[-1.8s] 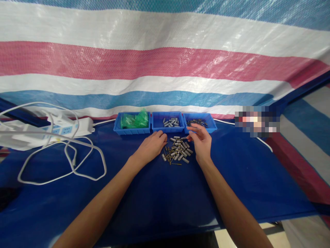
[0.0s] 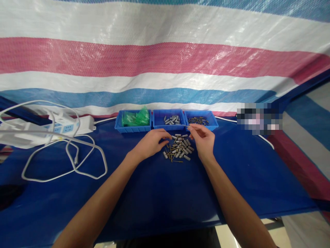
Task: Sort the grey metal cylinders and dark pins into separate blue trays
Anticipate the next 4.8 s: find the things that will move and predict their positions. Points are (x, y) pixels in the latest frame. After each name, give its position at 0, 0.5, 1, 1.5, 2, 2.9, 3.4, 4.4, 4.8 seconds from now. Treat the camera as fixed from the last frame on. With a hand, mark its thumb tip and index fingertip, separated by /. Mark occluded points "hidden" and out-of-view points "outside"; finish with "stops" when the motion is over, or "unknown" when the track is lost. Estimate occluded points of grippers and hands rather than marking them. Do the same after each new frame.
small red-handled tool: (189, 136) (189, 134) (188, 135) (182, 137) (178, 139) (189, 135) (188, 135) (178, 137) (178, 139)
left hand: (168, 141)/(172, 140) (166, 142)/(169, 145) (165, 140)/(166, 143) (171, 137)/(171, 134) (173, 137)/(170, 135) (172, 144)/(177, 143) (171, 143)/(172, 142) (172, 130)/(171, 127) (174, 137)/(173, 132)
right hand: (188, 128)/(190, 125) (191, 127)/(193, 122) (190, 128)/(190, 124) (183, 132)/(182, 129) (177, 137)/(176, 134) (194, 128)/(196, 122) (192, 129)/(193, 123) (178, 137)/(178, 129) (176, 137)/(176, 134)

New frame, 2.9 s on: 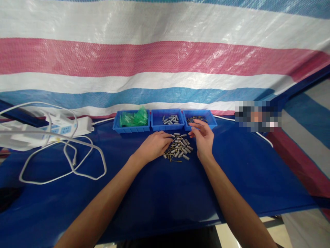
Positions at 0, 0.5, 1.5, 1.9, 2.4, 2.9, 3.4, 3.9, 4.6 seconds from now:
small red-handled tool: (188, 134) (186, 135) (176, 137) (176, 139) (183, 136) (184, 136) (180, 137) (178, 137) (177, 139)
left hand: (171, 144)/(175, 143) (169, 143)/(171, 142) (170, 130)/(169, 127) (172, 137)/(172, 132) (170, 147)/(181, 145) (166, 141)/(171, 143) (172, 137)/(175, 130) (171, 131)/(172, 127) (174, 136)/(170, 128)
right hand: (192, 128)/(194, 121) (190, 128)/(192, 123) (176, 137)/(176, 129) (175, 137)/(174, 134) (182, 131)/(182, 126) (185, 129)/(184, 127) (181, 132)/(180, 129) (179, 135)/(178, 131) (175, 138)/(175, 135)

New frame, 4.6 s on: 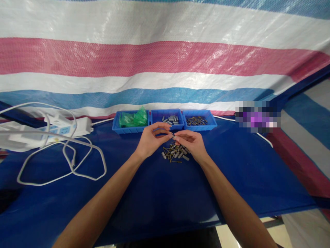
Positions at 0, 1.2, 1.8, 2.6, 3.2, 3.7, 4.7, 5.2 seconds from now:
small red-handled tool: (176, 139) (185, 136) (184, 135) (176, 138) (187, 134) (185, 135) (178, 137) (177, 138)
left hand: (174, 137)/(170, 128) (167, 143)/(169, 146) (166, 142)/(169, 141) (172, 133)/(168, 129) (168, 147)/(171, 147) (164, 144)/(164, 146) (170, 132)/(169, 130) (172, 137)/(170, 134)
right hand: (175, 138)/(175, 136) (187, 129)/(187, 125) (185, 130)/(185, 126) (176, 139)/(175, 132) (186, 128)/(187, 124) (187, 129)/(188, 123) (178, 135)/(178, 129) (178, 135)/(177, 134)

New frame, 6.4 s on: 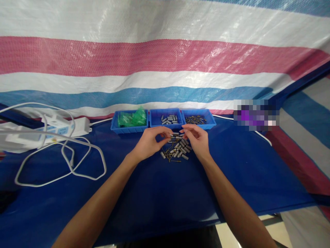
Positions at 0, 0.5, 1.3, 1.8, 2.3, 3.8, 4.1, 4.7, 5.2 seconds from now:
small red-handled tool: (181, 135) (174, 137) (187, 134) (185, 134) (183, 135) (188, 133) (186, 134) (181, 136) (175, 136)
left hand: (170, 139)/(173, 135) (171, 134)/(171, 131) (171, 140)/(175, 139) (168, 143)/(174, 144) (168, 137)/(174, 135) (168, 144)/(172, 142) (167, 141)/(171, 142) (171, 133)/(171, 129) (171, 133)/(168, 126)
right hand: (184, 129)/(182, 127) (174, 139)/(174, 132) (186, 128)/(187, 126) (185, 128)/(185, 125) (184, 128)/(183, 126) (190, 126)/(193, 119) (188, 127)/(190, 122) (182, 130)/(182, 126) (176, 136)/(176, 131)

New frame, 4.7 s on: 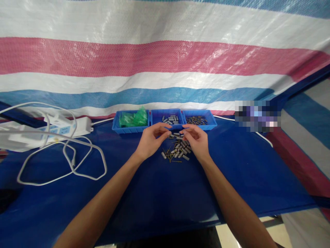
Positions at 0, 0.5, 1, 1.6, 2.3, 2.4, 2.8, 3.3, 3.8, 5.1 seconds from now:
small red-handled tool: (182, 136) (176, 137) (187, 134) (187, 134) (183, 136) (180, 136) (178, 138) (177, 139) (188, 133) (185, 135)
grey metal cylinder: hidden hidden hidden hidden (171, 132) (171, 132) (164, 126) (174, 136) hidden hidden
left hand: (172, 133)/(172, 129) (172, 133)/(169, 127) (174, 141)/(176, 140) (169, 144)/(172, 147) (172, 135)/(172, 128) (172, 134)/(171, 126) (166, 128)/(169, 126) (173, 135)/(168, 127) (171, 136)/(176, 134) (173, 138)/(175, 132)
right hand: (183, 131)/(183, 127) (177, 137)/(177, 131) (187, 129)/(188, 126) (191, 129)/(191, 124) (184, 132)/(183, 128) (182, 133)/(181, 130) (179, 136)/(177, 133) (176, 137)/(176, 133) (189, 126)/(190, 125) (186, 128)/(184, 127)

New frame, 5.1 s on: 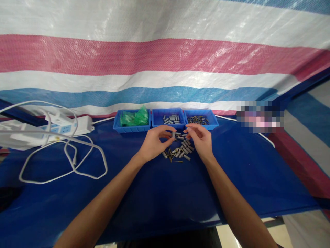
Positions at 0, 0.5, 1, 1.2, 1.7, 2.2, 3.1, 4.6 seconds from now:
small red-handled tool: (186, 135) (180, 138) (178, 138) (178, 139) (182, 132) (185, 141) (180, 139) (191, 131)
left hand: (175, 138)/(177, 132) (174, 132)/(171, 128) (176, 132)/(173, 132) (174, 132)/(172, 134) (171, 140)/(176, 137) (169, 143)/(177, 141) (159, 141)/(166, 140) (178, 142)/(177, 140)
right hand: (187, 128)/(186, 127) (180, 133)/(179, 132) (175, 139)/(175, 134) (175, 138)/(175, 134) (183, 126)/(183, 120) (181, 142)/(184, 134) (175, 138)/(171, 137) (189, 127)/(189, 125)

